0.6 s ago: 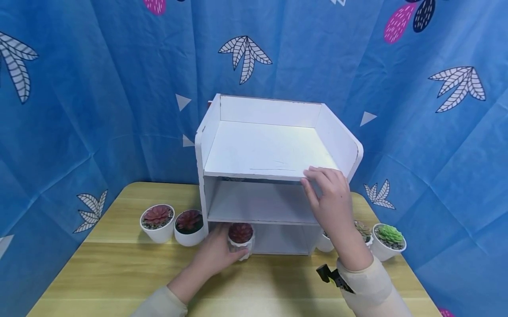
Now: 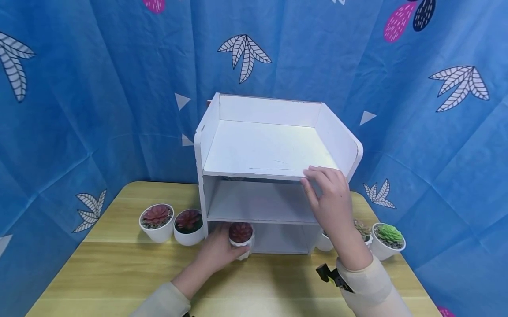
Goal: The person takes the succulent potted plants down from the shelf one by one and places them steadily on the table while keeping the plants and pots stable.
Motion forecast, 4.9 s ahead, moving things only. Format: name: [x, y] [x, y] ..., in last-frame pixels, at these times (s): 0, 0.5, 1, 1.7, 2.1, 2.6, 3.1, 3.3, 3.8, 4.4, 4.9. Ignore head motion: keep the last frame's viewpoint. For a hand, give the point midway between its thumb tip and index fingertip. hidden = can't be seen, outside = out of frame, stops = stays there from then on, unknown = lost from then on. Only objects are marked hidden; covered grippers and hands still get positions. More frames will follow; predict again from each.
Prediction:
red succulent in white scalloped pot: [241, 239] [241, 238] [240, 239] [239, 242] [238, 243] [234, 244] [229, 244] [226, 244] [221, 244] [214, 243] [209, 243]
left hand: [237, 232] [236, 232] [236, 233] [236, 241] [235, 244] [231, 244] [225, 245] [222, 244] [217, 243] [211, 243] [204, 243]

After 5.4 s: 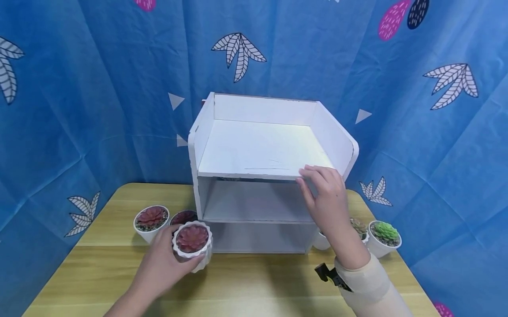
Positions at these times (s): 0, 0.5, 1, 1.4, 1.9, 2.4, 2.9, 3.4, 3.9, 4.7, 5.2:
red succulent in white scalloped pot: [194, 242] [183, 235] [167, 220] [147, 210] [129, 207] [118, 207] [111, 210] [109, 213] [105, 215] [112, 222] [115, 224]
left hand: [188, 242] [177, 235] [160, 220] [138, 209] [121, 207] [108, 207] [102, 211] [99, 215] [96, 218] [102, 223] [106, 227]

